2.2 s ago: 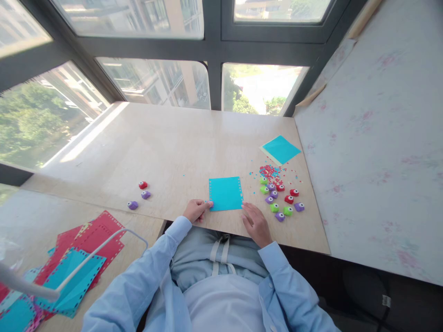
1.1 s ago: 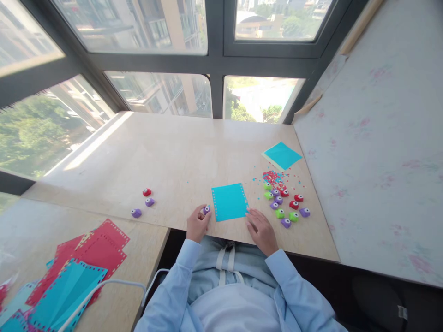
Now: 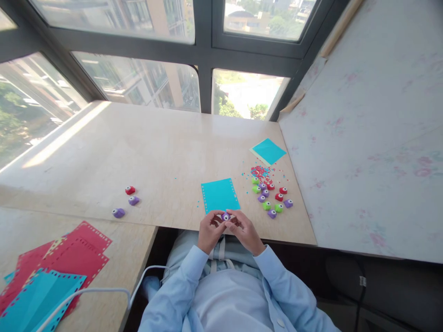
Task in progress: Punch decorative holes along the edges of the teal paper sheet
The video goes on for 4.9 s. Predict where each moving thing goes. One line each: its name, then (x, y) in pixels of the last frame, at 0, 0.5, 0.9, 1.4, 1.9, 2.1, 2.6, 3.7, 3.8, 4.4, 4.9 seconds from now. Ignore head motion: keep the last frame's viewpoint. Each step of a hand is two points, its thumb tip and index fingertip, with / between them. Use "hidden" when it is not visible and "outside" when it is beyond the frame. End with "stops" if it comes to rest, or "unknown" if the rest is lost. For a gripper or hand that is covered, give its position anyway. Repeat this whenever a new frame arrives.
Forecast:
purple craft punch: (226, 218) (239, 207) (251, 198) stops
purple craft punch: (134, 200) (134, 200) (134, 200) (134, 200) (134, 200) (134, 200) (149, 200) (197, 217) (197, 215) (204, 212) (204, 211)
left hand: (228, 220)/(224, 214) (218, 218)/(219, 209) (216, 214)/(218, 212) (216, 217)/(219, 215) (162, 211)/(162, 205) (141, 213)/(133, 206) (151, 203)/(148, 198) (197, 221)/(200, 215) (197, 220)/(200, 214) (206, 215)/(207, 209) (205, 215)/(206, 208)
right hand: (228, 223)/(226, 211) (239, 210)/(240, 203) (252, 200)/(250, 193) (251, 210)/(246, 203) (246, 218)/(242, 212) (239, 224)/(236, 213) (241, 221)/(237, 213) (240, 219)/(235, 208) (238, 218)/(234, 206) (234, 208)/(237, 200) (231, 202)/(233, 202)

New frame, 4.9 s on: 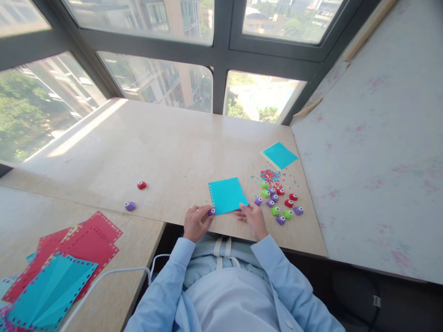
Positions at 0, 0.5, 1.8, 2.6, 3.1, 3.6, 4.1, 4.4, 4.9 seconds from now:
left hand: (213, 215)/(214, 208) (211, 214)/(211, 206) (214, 216)/(211, 205) (214, 213)/(212, 208) (213, 213)/(214, 209) (215, 211)/(213, 208) (215, 211)/(213, 207) (211, 208)/(208, 204) (218, 208)/(206, 209)
right hand: (239, 204)/(241, 204) (242, 205)/(242, 208) (237, 210)/(239, 210) (241, 215)/(236, 211) (241, 214)/(236, 210) (242, 214)/(235, 210) (242, 214)/(235, 211) (244, 214)/(238, 211) (246, 214)/(240, 211)

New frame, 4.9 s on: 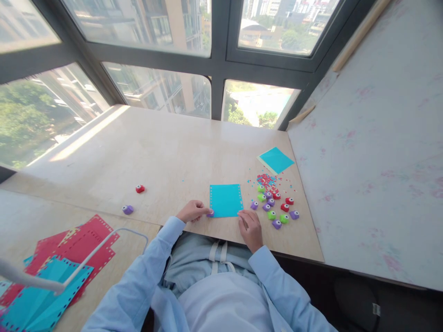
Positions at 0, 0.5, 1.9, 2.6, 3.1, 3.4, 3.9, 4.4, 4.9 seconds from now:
purple craft punch: (210, 213) (211, 213) (211, 213) (206, 209) (203, 206) (198, 202) (238, 220) (256, 217) (256, 214)
left hand: (214, 211)/(202, 212) (216, 212)/(204, 212) (215, 212)/(204, 212) (209, 206)/(201, 211) (208, 208)/(204, 206) (199, 202)/(198, 202) (241, 220)/(236, 219) (218, 218)/(221, 215) (214, 219)/(219, 221)
right hand: (241, 218)/(236, 215) (242, 217)/(237, 214) (243, 218)/(237, 215) (242, 217)/(236, 215) (242, 216)/(237, 214) (244, 216)/(238, 213) (237, 225)/(237, 214) (254, 219)/(254, 211) (258, 218)/(256, 208)

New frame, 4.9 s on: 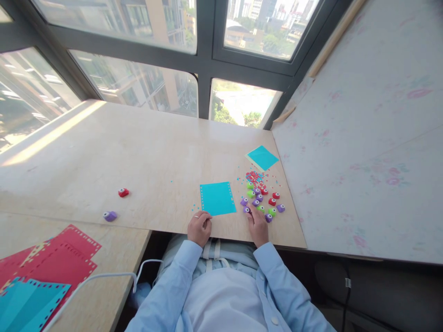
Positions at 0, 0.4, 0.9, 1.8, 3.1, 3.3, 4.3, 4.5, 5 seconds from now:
purple craft punch: (246, 210) (244, 213) (239, 210) (239, 210) (236, 211) stops
left hand: (206, 219)/(212, 220) (235, 217)/(235, 208) (229, 214)/(232, 209) (233, 215)/(232, 207) (235, 216)/(233, 208) (230, 212)/(232, 208) (224, 205)/(229, 207) stops
right hand: (249, 214)/(247, 204) (244, 215)/(243, 208) (240, 212)/(237, 207) (241, 212)/(239, 206) (239, 213)/(236, 207) (238, 216)/(235, 210) (237, 214)/(233, 208) (237, 215)/(233, 210) (241, 209)/(240, 207)

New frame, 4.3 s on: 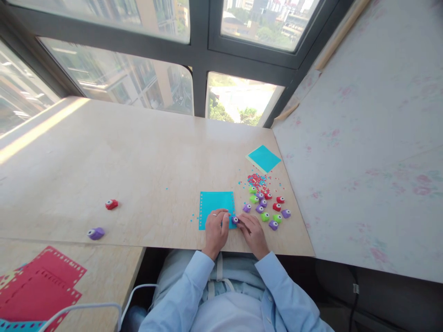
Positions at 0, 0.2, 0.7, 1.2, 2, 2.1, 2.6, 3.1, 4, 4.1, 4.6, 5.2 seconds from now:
purple craft punch: (235, 220) (235, 222) (236, 222) (236, 222) (236, 223) (236, 222) (236, 223) (249, 219) (254, 218) stops
purple craft punch: (96, 233) (96, 233) (96, 233) (96, 233) (96, 233) (96, 233) (96, 233) (96, 233) (96, 233) (96, 233) (95, 236) (151, 224)
left hand: (226, 214)/(231, 216) (226, 214)/(231, 215) (227, 214)/(232, 216) (227, 215)/(232, 219) (225, 217)/(232, 221) (224, 217)/(232, 221) (222, 217)/(230, 222) (227, 221)/(233, 224) (205, 227)/(212, 226) (167, 225)/(173, 219) (106, 235)/(83, 238) (153, 227)/(147, 218)
right hand: (240, 223)/(236, 217) (240, 224)/(236, 219) (245, 219)/(244, 215) (234, 221)/(242, 222) (232, 226)/(239, 223) (232, 226)/(239, 223) (235, 220)/(240, 218) (250, 222)/(249, 214) (238, 229)/(237, 226) stops

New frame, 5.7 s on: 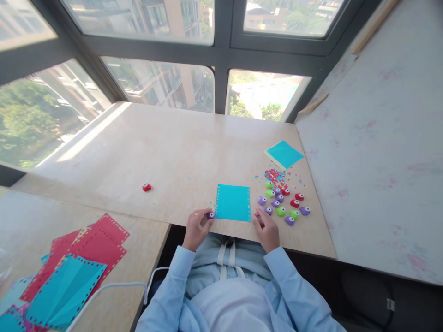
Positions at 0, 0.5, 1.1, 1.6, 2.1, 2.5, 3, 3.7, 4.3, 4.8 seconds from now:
right hand: (256, 218)/(255, 210) (251, 215)/(250, 220) (242, 210)/(243, 213) (243, 212)/(244, 214) (244, 212)/(244, 215) (243, 211)/(245, 216) (243, 212)/(244, 215) (241, 212)/(242, 215) stops

